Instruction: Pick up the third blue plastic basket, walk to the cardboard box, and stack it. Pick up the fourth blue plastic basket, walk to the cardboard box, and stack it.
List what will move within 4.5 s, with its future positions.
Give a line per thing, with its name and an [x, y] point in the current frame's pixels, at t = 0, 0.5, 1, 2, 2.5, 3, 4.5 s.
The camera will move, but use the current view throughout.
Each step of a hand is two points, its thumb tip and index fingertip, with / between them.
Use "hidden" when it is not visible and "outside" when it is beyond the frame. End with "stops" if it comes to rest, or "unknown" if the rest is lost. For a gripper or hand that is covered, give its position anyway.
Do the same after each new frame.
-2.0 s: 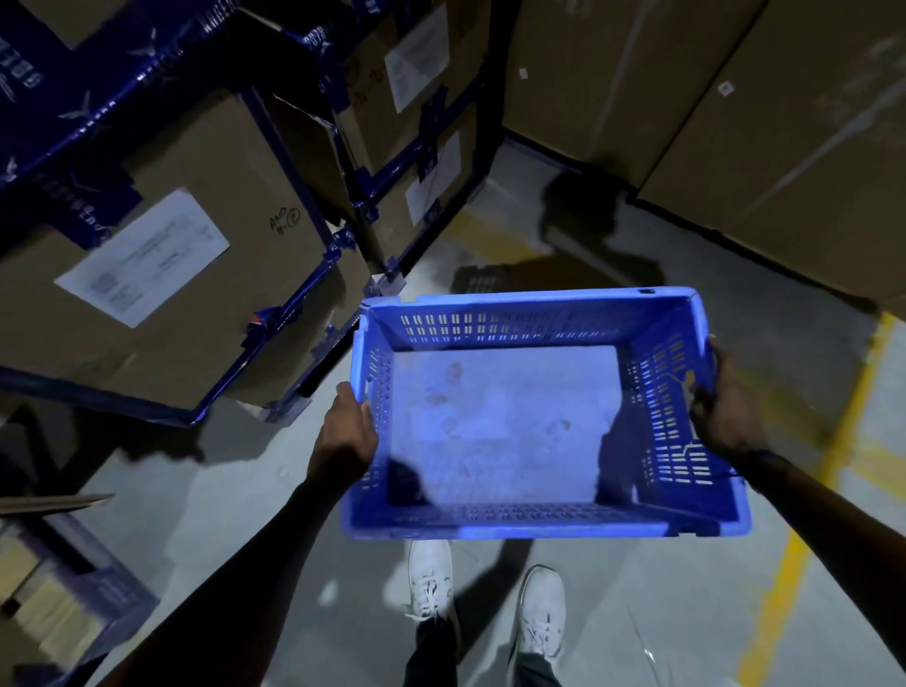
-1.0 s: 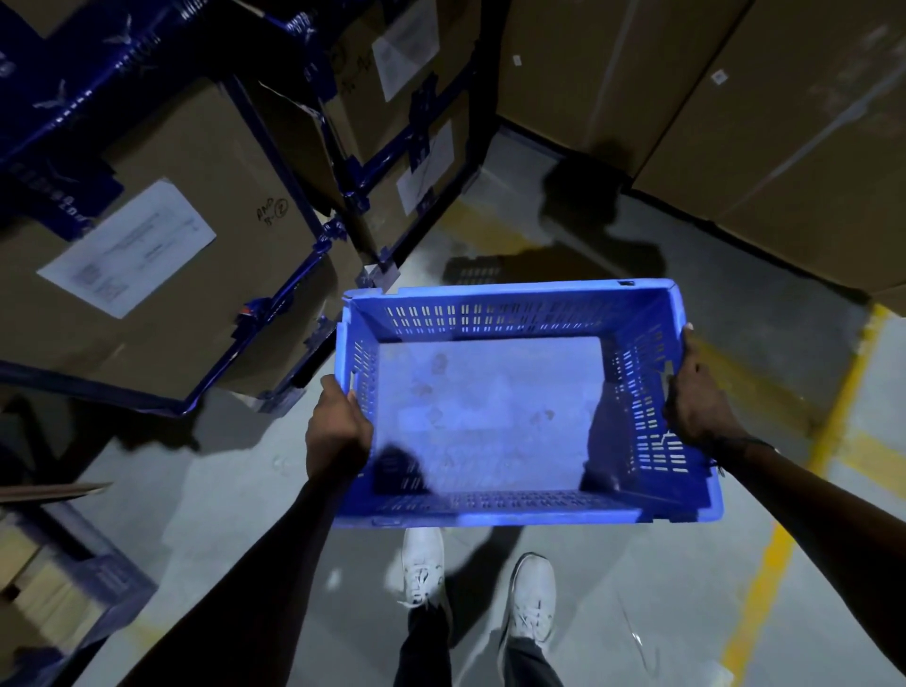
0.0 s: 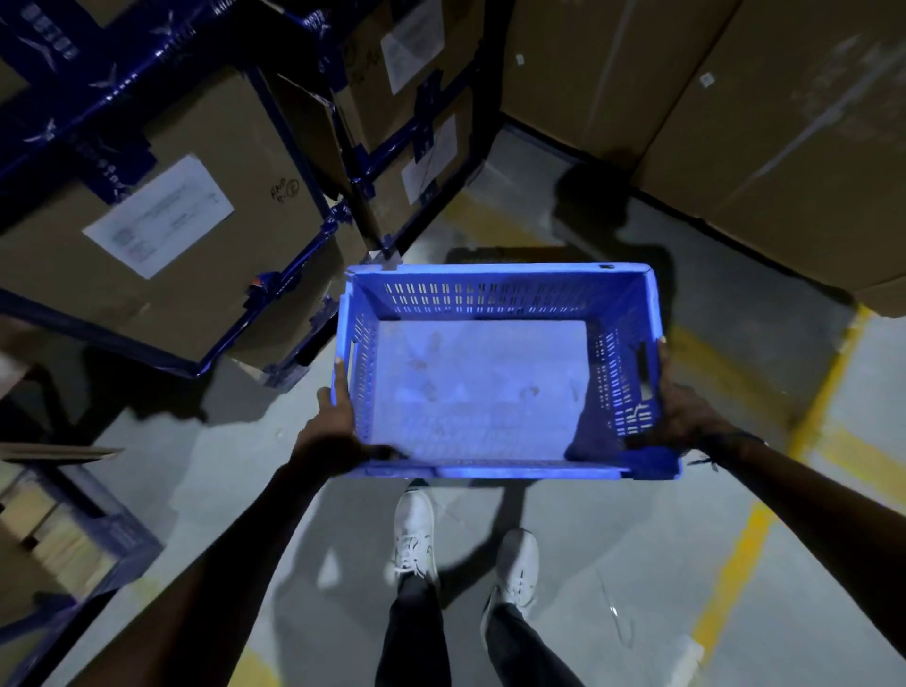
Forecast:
blue plastic basket with solid bottom: [503, 371] [504, 374] [504, 373] [478, 380] stops
left hand: [401, 452]/[337, 362] [402, 478]/[330, 364] [402, 470]/[336, 361] [390, 645]/[328, 572] unknown
right hand: [618, 451]/[661, 348] [621, 470]/[682, 350] [618, 460]/[683, 344] [721, 686]/[769, 586] unknown

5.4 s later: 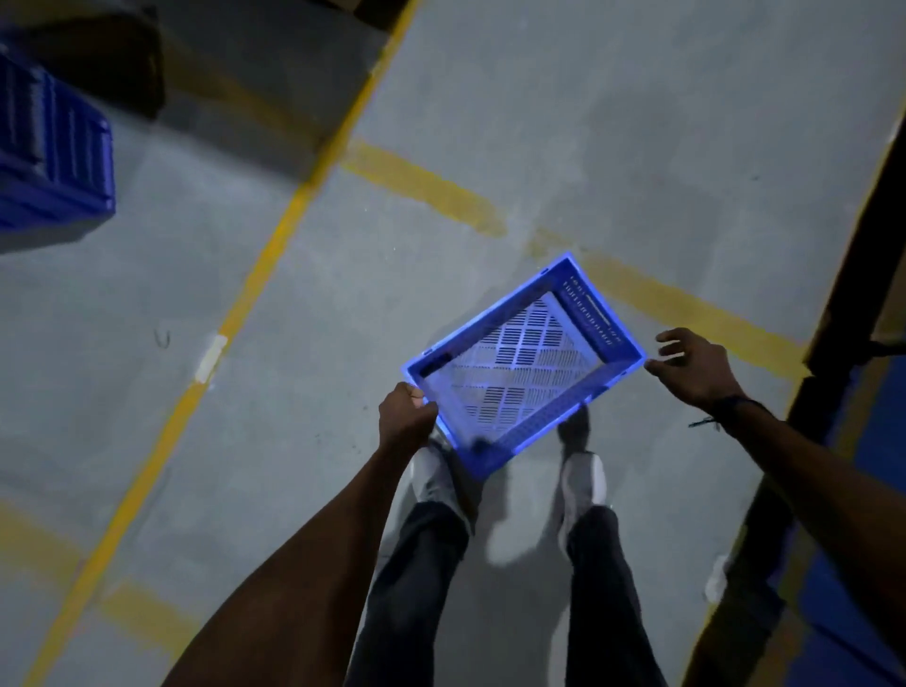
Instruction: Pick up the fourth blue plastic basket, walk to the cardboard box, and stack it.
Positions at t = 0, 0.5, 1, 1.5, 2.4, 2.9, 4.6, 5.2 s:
blue plastic basket with lattice bottom: [521, 364] [520, 364] [522, 367] [476, 356] outside outside outside outside
left hand: [431, 406]/[426, 404] [449, 414]/[433, 419] [434, 413]/[430, 418] [341, 430]/[329, 434] outside outside outside outside
right hand: [646, 367]/[657, 346] [608, 334]/[617, 309] [599, 324]/[606, 310] [592, 293]/[600, 274] outside outside unknown

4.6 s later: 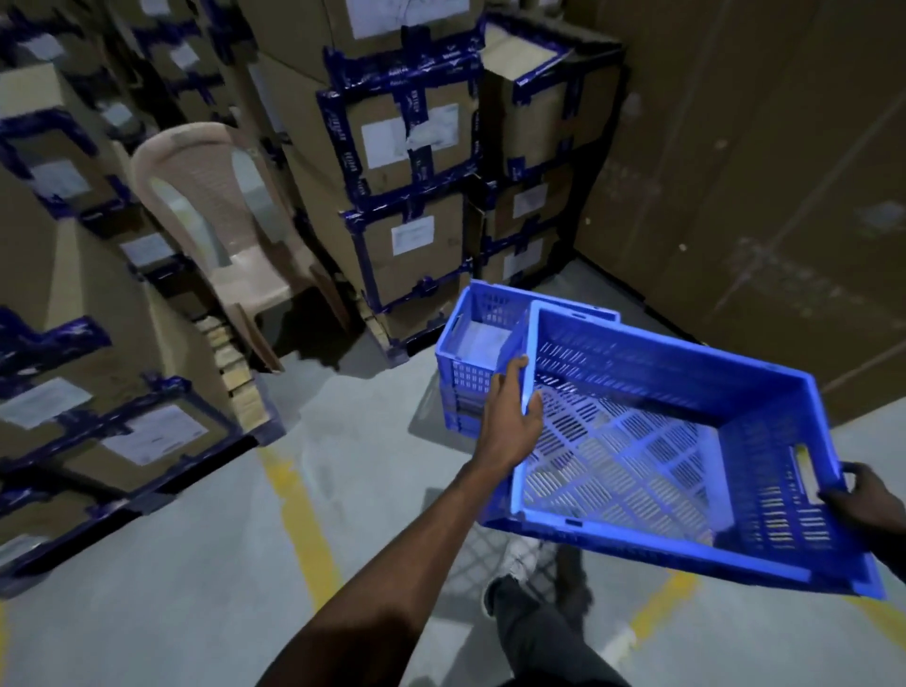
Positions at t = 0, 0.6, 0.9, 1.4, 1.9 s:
blue plastic basket with lattice bottom: [672, 453] [634, 342] [611, 318] [602, 307] [572, 291]
left hand: [539, 389]/[531, 358] [525, 299]/[524, 280] [515, 288]/[516, 271] [512, 283]/[511, 267] [489, 278]/[490, 265]

